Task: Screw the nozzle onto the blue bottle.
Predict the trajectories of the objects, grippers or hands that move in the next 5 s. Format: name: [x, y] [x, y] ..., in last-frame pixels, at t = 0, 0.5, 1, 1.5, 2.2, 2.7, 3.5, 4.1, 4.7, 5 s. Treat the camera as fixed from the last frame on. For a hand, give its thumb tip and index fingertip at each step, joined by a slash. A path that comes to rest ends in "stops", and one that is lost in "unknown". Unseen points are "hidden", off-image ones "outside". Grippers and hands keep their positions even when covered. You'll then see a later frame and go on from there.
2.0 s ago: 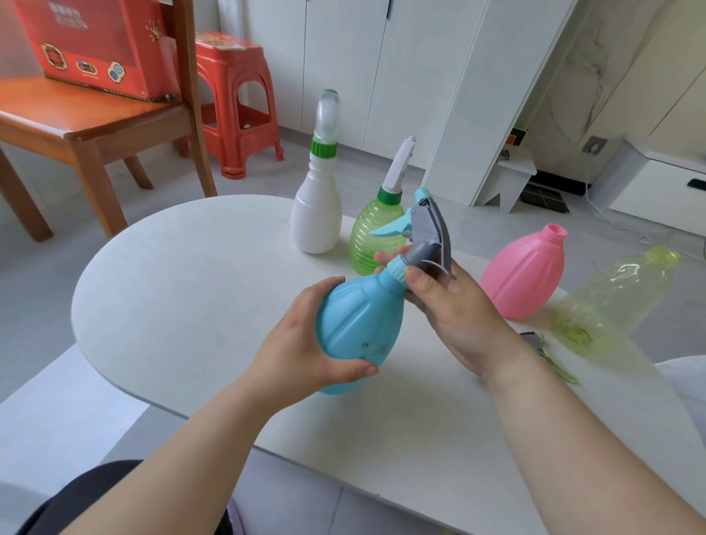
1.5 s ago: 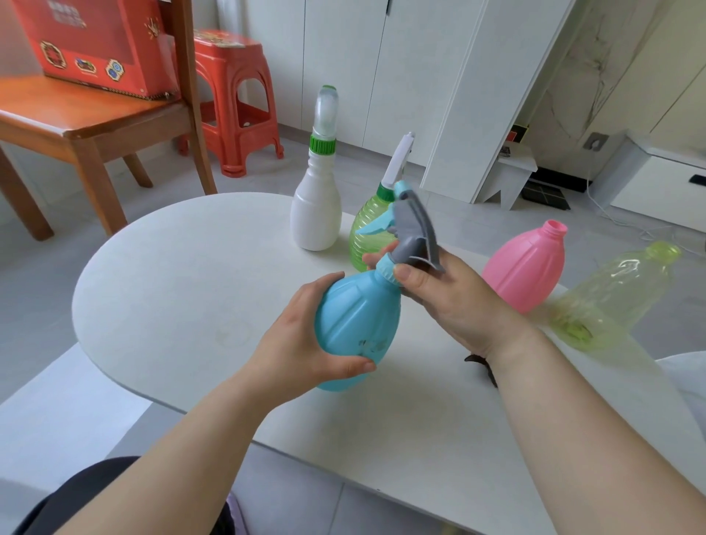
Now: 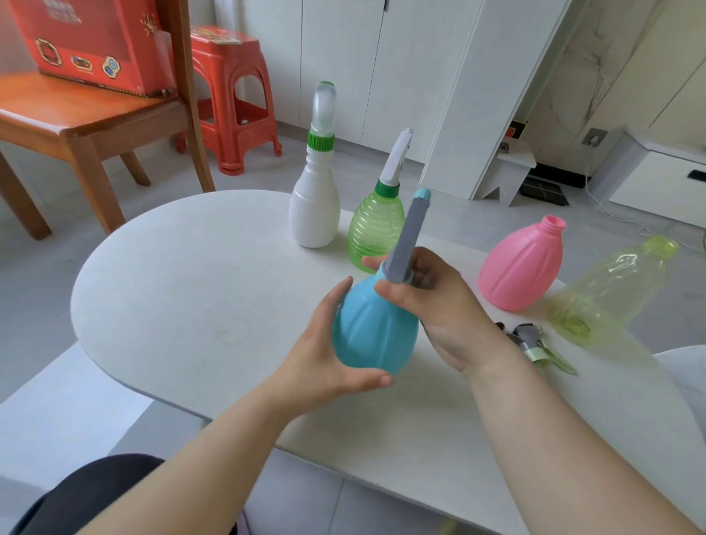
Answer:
blue plastic bottle: [375, 325] [372, 318] [366, 314] [362, 322] [363, 326] [362, 327] [368, 336] [366, 338] [371, 336] [413, 312]
gray and blue spray nozzle: [407, 237] [410, 239] [411, 241] [392, 245] [389, 249] [385, 245] [373, 248] [385, 253] [384, 257] [433, 214]
left hand: [396, 383]/[362, 281] [405, 364]/[366, 286] [393, 359]/[363, 286] [371, 364]/[359, 277] [371, 368]/[364, 279] [375, 370]/[362, 289] [373, 375]/[367, 293] [375, 378]/[365, 302] [371, 377]/[368, 287] [378, 349]/[352, 281]
right hand: [368, 283]/[377, 265] [360, 279]/[380, 263] [361, 275]/[385, 259] [370, 275]/[367, 266] [350, 290]/[343, 270] [354, 262]/[351, 269] [339, 290]/[346, 287] [357, 279]/[359, 274] [354, 304]/[353, 292] [409, 272]/[408, 250]

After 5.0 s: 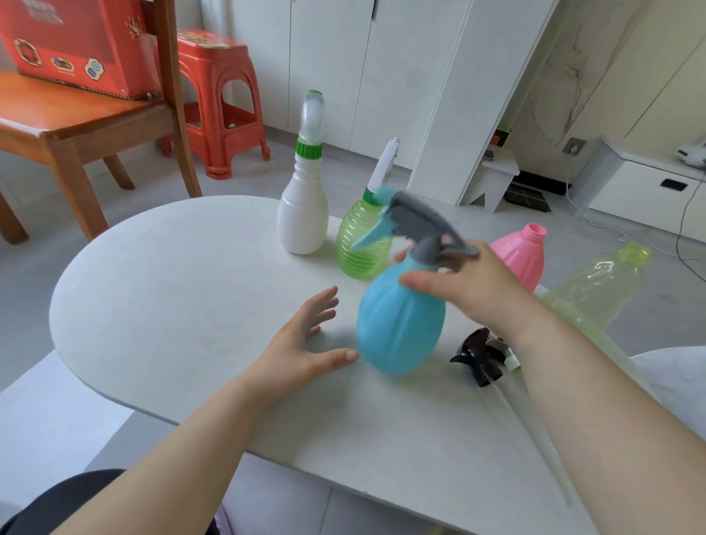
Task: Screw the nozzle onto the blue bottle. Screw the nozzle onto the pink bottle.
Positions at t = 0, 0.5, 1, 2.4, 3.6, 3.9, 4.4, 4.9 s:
blue plastic bottle: [400, 320] [429, 261] [428, 264] [443, 253] stops
gray and blue spray nozzle: [419, 224] [465, 185] stops
pink plastic bottle: [518, 257] [518, 257] [518, 257] [518, 257] [529, 282] [470, 318] [346, 342] [348, 338]
black spray nozzle: [479, 355] [479, 355] [479, 355] [582, 291] [673, 264] [625, 237] [524, 155] [479, 169]
left hand: [366, 357]/[340, 288] [367, 356]/[353, 308] [368, 356]/[357, 312] [480, 333]/[477, 300] [541, 308]/[506, 243] [477, 359]/[451, 270] [357, 388]/[341, 284] [359, 383]/[340, 288]
right hand: [396, 280]/[396, 258] [432, 204]/[454, 208] [423, 208]/[451, 210] [567, 308]/[565, 305] [660, 297]/[657, 289] [606, 269]/[602, 262] [510, 183]/[510, 176] [470, 198]/[472, 190]

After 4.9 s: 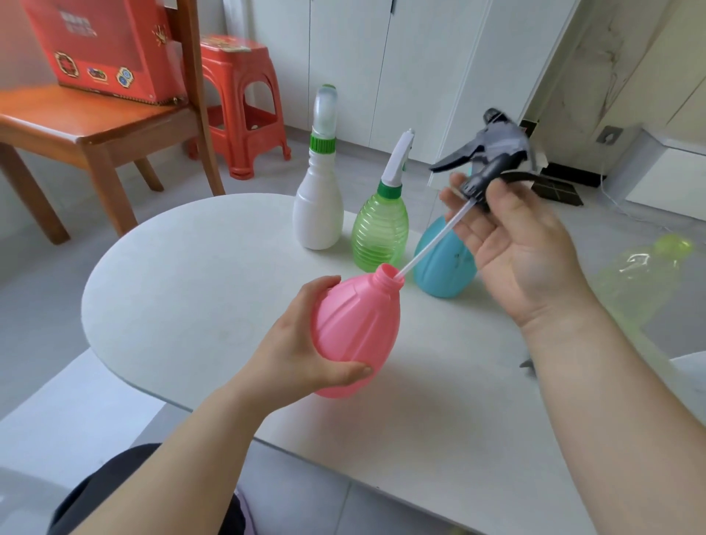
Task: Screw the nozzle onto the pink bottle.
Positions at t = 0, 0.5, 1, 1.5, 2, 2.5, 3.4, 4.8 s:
pink plastic bottle: [356, 331] [357, 326] [356, 325] [378, 338] [397, 337] [403, 335] [395, 326] [402, 336]
black spray nozzle: [492, 154] [417, 229] [395, 230] [399, 240] [418, 245] [428, 244] [433, 244] [464, 239]
left hand: [368, 377]/[349, 281] [368, 368]/[354, 279] [380, 364]/[340, 276] [378, 377]/[375, 288] [400, 377]/[396, 281] [407, 378]/[397, 279] [430, 376]/[384, 292] [420, 394]/[395, 302]
right hand: [484, 186]/[485, 178] [404, 272]/[392, 249] [348, 261]/[382, 253] [375, 288]/[384, 265] [409, 299]/[392, 276] [432, 298]/[401, 279] [382, 277]/[413, 265] [397, 260]/[402, 276]

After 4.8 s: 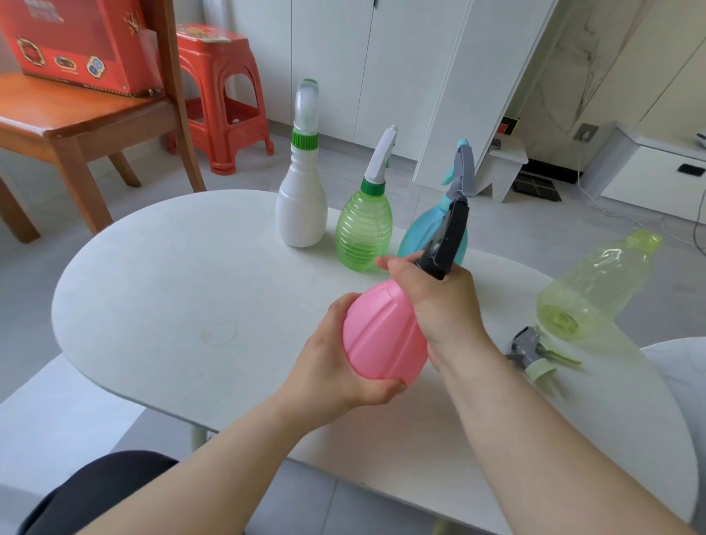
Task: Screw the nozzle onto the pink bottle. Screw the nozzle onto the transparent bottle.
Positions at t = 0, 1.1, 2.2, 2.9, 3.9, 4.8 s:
pink plastic bottle: [386, 333] [382, 330] [521, 275] [524, 274] [535, 267] [535, 267]
black spray nozzle: [446, 237] [449, 244] [560, 202] [552, 204] stops
transparent yellow-green bottle: [596, 287] [596, 287] [596, 287] [596, 287] [617, 282] [403, 350]
left hand: [403, 391]/[379, 300] [404, 394]/[367, 294] [398, 376]/[386, 324] [396, 369]/[387, 323] [384, 361]/[380, 328] [428, 409]/[404, 319]
right hand: [380, 258]/[385, 274] [385, 272]/[394, 265] [518, 232]/[518, 218] [523, 236]/[545, 214] [614, 258]/[674, 244] [394, 366]/[420, 283]

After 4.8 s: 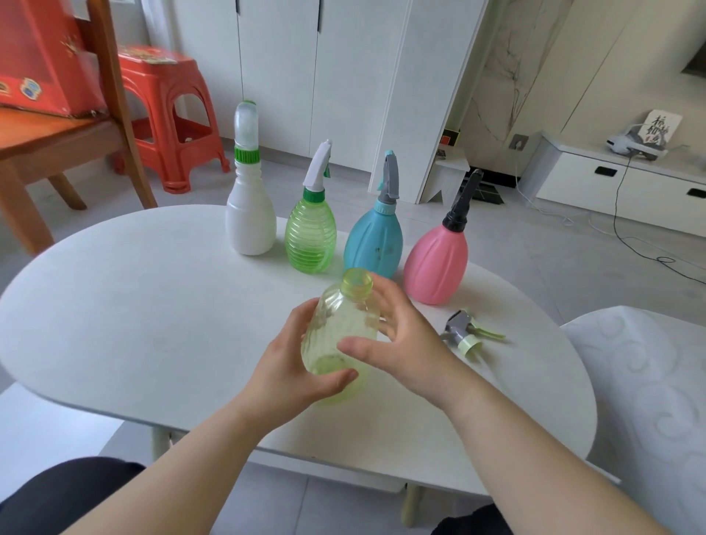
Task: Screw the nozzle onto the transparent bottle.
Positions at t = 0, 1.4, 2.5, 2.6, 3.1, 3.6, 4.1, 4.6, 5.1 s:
transparent yellow-green bottle: [340, 333] [304, 327] [307, 326] [306, 326] [310, 324] [323, 328] [316, 310] [321, 314] [323, 314]
gray and green spray nozzle: [460, 330] [556, 183] [375, 202] [368, 202] [354, 220] [378, 230] [351, 215] [326, 215] [336, 215]
left hand: [359, 378]/[338, 305] [315, 371]/[297, 291] [317, 370]/[300, 289] [316, 366]/[301, 289] [322, 362]/[299, 286] [330, 360]/[301, 279] [339, 356]/[283, 285] [341, 345]/[303, 277] [337, 341]/[316, 269]
right hand: [328, 344]/[349, 272] [528, 193]/[520, 184] [353, 245]/[343, 237] [347, 243]/[343, 241] [333, 268]/[338, 263] [345, 257]/[351, 246] [308, 248]/[326, 236] [304, 267]/[313, 247] [309, 270]/[320, 251]

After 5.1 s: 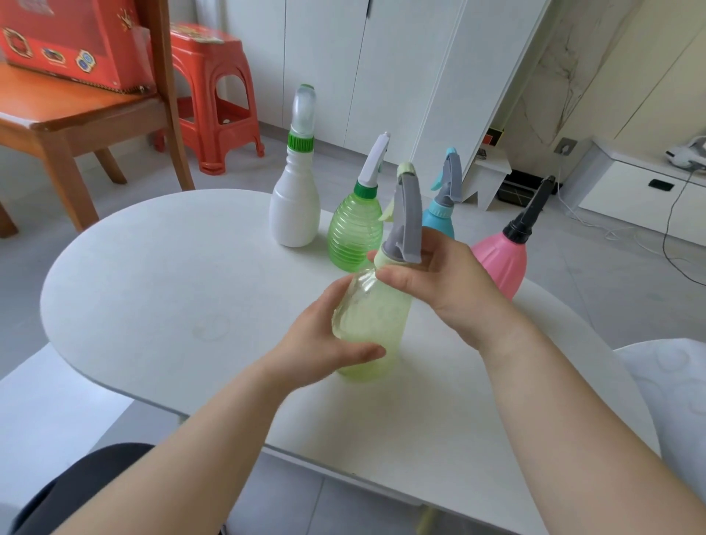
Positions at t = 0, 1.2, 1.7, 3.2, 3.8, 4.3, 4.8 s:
transparent yellow-green bottle: [372, 320] [370, 321] [380, 319] [380, 307] [383, 311] [368, 306] [351, 304]
gray and green spray nozzle: [405, 217] [405, 218] [421, 222] [473, 191] [484, 216] [481, 201] [481, 220]
left hand: [389, 353]/[369, 271] [384, 356]/[363, 281] [393, 358]/[370, 285] [366, 378]/[371, 287] [389, 379]/[358, 296] [313, 296]/[358, 310] [315, 312]/[324, 277]
right hand: [369, 274]/[382, 255] [358, 262]/[364, 247] [374, 258]/[375, 237] [417, 234]/[416, 230] [418, 230]/[417, 240] [407, 220]/[417, 230] [412, 232]/[420, 239]

